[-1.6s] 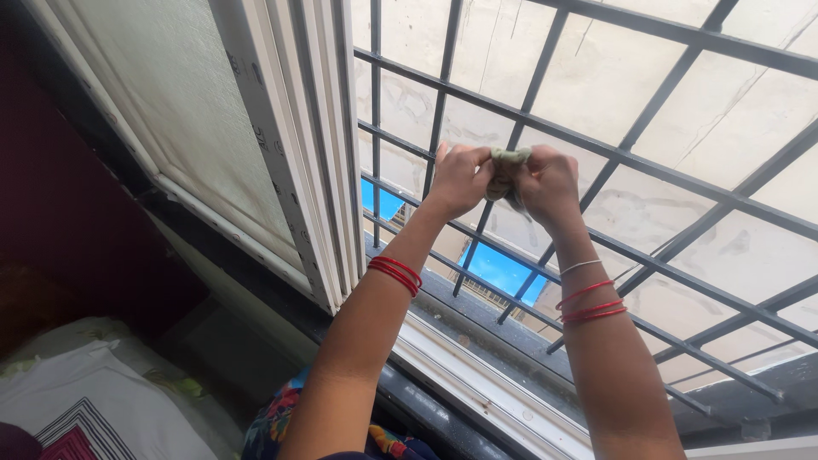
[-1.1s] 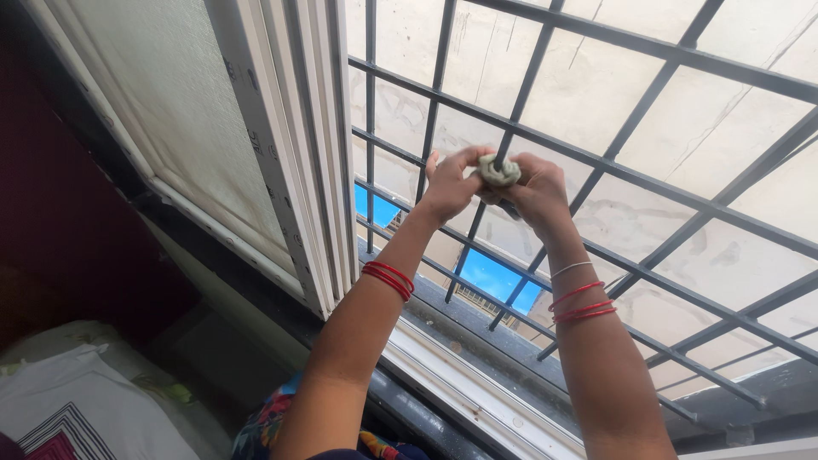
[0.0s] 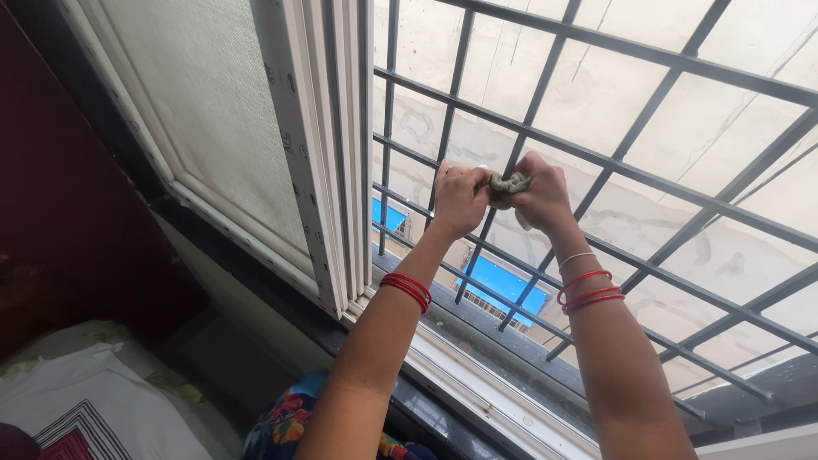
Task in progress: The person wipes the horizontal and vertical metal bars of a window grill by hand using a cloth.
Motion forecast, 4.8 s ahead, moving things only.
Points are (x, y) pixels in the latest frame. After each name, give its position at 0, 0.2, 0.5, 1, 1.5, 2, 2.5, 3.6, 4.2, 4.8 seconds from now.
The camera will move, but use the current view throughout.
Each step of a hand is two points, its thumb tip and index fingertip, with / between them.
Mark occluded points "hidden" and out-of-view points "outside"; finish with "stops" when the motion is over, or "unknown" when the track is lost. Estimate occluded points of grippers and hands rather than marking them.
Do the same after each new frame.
pale green cleaning cloth: (506, 187) (504, 189) (505, 201) (589, 242) (609, 178) (573, 246) (584, 229) (567, 232) (587, 205) (571, 217)
left hand: (489, 186)/(493, 180) (487, 190)/(497, 180) (493, 219)/(495, 203) (551, 214)/(555, 205) (595, 176)/(600, 172) (562, 224)/(561, 232) (575, 223)/(576, 214) (553, 217)/(557, 223) (570, 196)/(582, 176) (555, 208)/(555, 211)
right hand: (498, 192)/(515, 176) (488, 198)/(516, 182) (497, 218)/(514, 201) (609, 253)/(614, 236) (618, 178)/(621, 161) (583, 220)/(582, 240) (592, 218)/(594, 212) (569, 226)/(572, 230) (600, 211)/(597, 188) (575, 210)/(591, 219)

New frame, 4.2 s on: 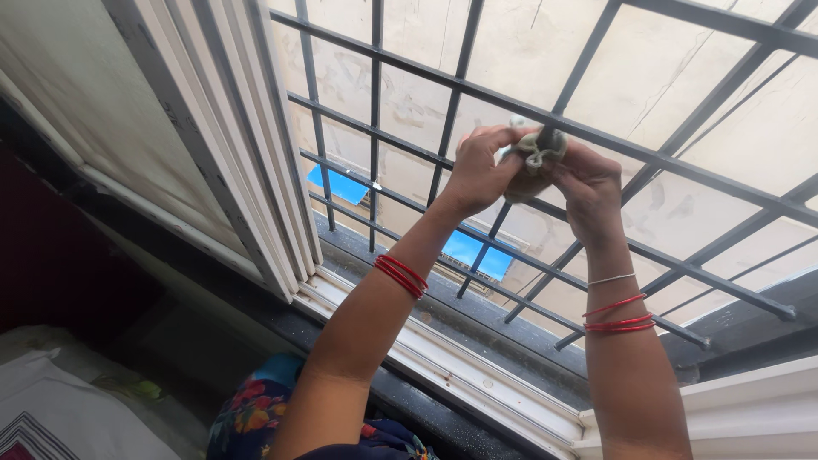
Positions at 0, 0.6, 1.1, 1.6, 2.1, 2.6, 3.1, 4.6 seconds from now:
pale green cleaning cloth: (534, 160) (519, 174) (594, 230) (637, 164) (589, 217) (607, 215) (617, 175) (730, 211)
left hand: (518, 151)/(529, 129) (503, 166)/(503, 168) (565, 224)/(574, 196) (623, 150)/(625, 155) (590, 189)/(579, 202) (602, 207)/(608, 198) (608, 160)/(620, 150) (708, 209)/(716, 197)
right hand: (547, 165)/(544, 141) (524, 166)/(540, 175) (630, 240)/(625, 232) (649, 156)/(637, 156) (606, 186)/(605, 218) (622, 191)/(625, 199) (646, 163)/(636, 145) (751, 212)/(733, 207)

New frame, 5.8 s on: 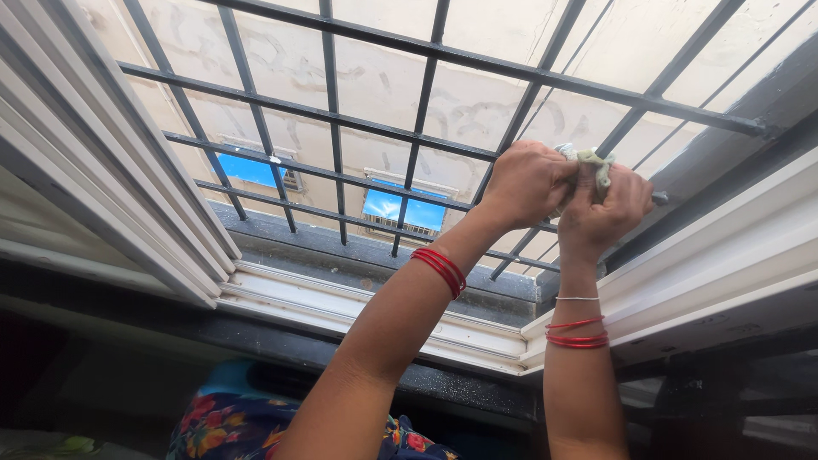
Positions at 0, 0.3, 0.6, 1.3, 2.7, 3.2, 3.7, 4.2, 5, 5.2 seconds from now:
pale green cleaning cloth: (588, 169) (586, 168) (604, 208) (742, 177) (641, 203) (609, 180) (635, 201) (587, 189) (537, 172) (496, 207)
left hand: (566, 183)/(565, 185) (562, 186)/(573, 179) (582, 194)/(593, 174) (715, 183)/(724, 160) (635, 230)/(602, 224) (604, 207)/(619, 177) (611, 215)/(603, 203) (572, 208)/(588, 190) (510, 205)/(515, 186) (457, 196)/(455, 174)
right hand: (582, 158)/(590, 177) (572, 184)/(582, 168) (629, 214)/(659, 204) (710, 215)/(730, 179) (651, 243)/(644, 215) (610, 210)/(600, 186) (621, 213)/(615, 187) (574, 197)/(574, 189) (512, 199)/(515, 190) (539, 197)/(543, 188)

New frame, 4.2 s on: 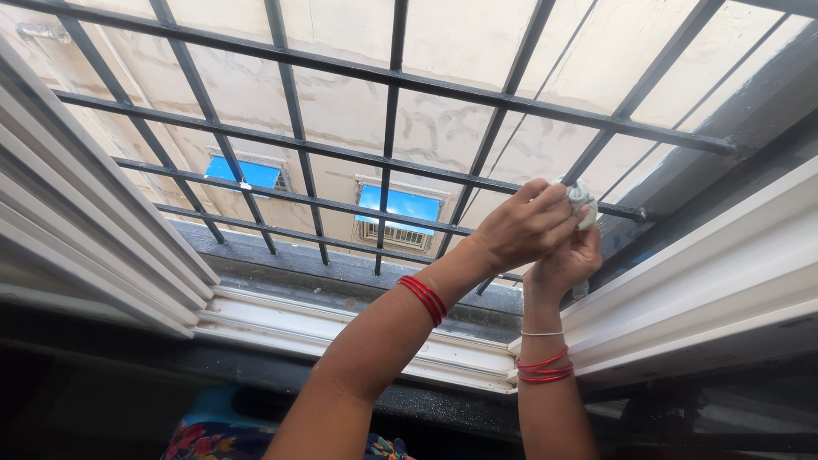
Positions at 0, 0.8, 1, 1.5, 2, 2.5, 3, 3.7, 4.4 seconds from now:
pale green cleaning cloth: (582, 207) (532, 192) (492, 227) (523, 196) (383, 162) (367, 154) (413, 163) (252, 142) (290, 159)
left hand: (567, 226)/(582, 208) (506, 225)/(511, 207) (453, 216)/(451, 194) (503, 198)/(497, 192) (380, 166)/(380, 162) (371, 161)/(374, 163) (410, 170)/(408, 169) (255, 149)/(260, 147) (295, 165)/(297, 165)
right hand: (569, 215)/(569, 207) (508, 218)/(510, 210) (535, 216)/(538, 208) (526, 206)/(535, 180) (390, 170)/(394, 155) (372, 163)/(377, 158) (416, 173)/(415, 154) (264, 157)/(265, 142) (297, 173)/(305, 165)

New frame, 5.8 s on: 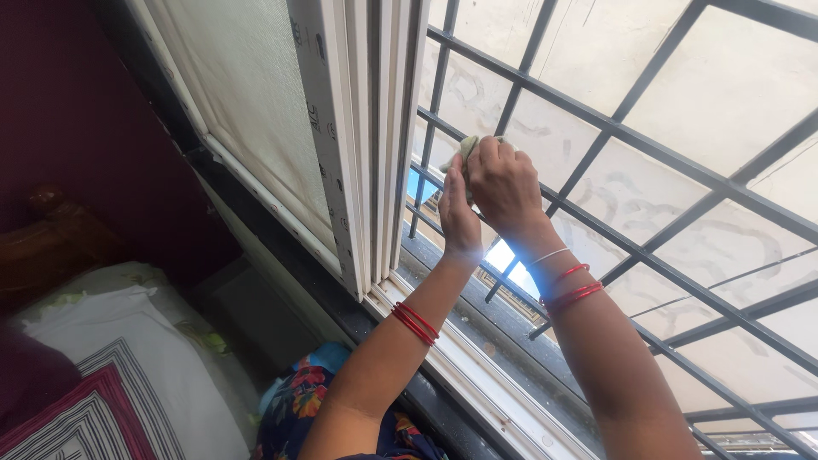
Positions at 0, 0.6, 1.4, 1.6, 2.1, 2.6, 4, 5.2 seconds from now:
pale green cleaning cloth: (468, 153) (444, 122) (438, 158) (433, 163) (426, 174) (427, 191) (433, 206) (461, 247)
left hand: (451, 170)/(463, 152) (423, 161)/(442, 144) (441, 170)/(425, 151) (431, 170)/(423, 156) (423, 181)/(437, 174) (426, 191)/(451, 183) (436, 210)/(455, 200) (444, 252)/(443, 237)
right hand: (473, 164)/(487, 164) (437, 152)/(441, 149) (442, 167)/(442, 149) (431, 168)/(439, 176) (425, 181)/(437, 180) (435, 190)/(451, 191) (453, 213)/(461, 200) (458, 260)/(462, 250)

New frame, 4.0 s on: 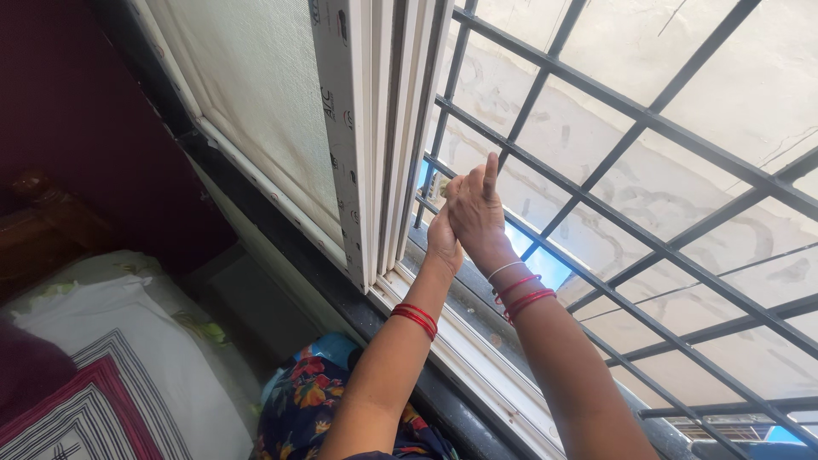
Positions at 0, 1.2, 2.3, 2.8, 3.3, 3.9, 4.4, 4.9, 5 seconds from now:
pale green cleaning cloth: (444, 188) (471, 228) (498, 186) (497, 195) (494, 178) (505, 210) (563, 203) (582, 194) (577, 199)
left hand: (447, 192)/(465, 181) (454, 234)/(453, 219) (484, 184)/(493, 169) (483, 187)/(494, 170) (483, 184)/(490, 163) (489, 225)/(493, 202) (555, 184)/(541, 162) (566, 193)/(572, 174) (561, 191)/(567, 177)
right hand: (464, 195)/(471, 181) (469, 242)/(473, 231) (494, 194)/(498, 204) (494, 195)/(499, 190) (502, 190)/(505, 172) (496, 238)/(506, 216) (562, 207)/(596, 204) (583, 202)/(601, 187) (576, 203)/(594, 183)

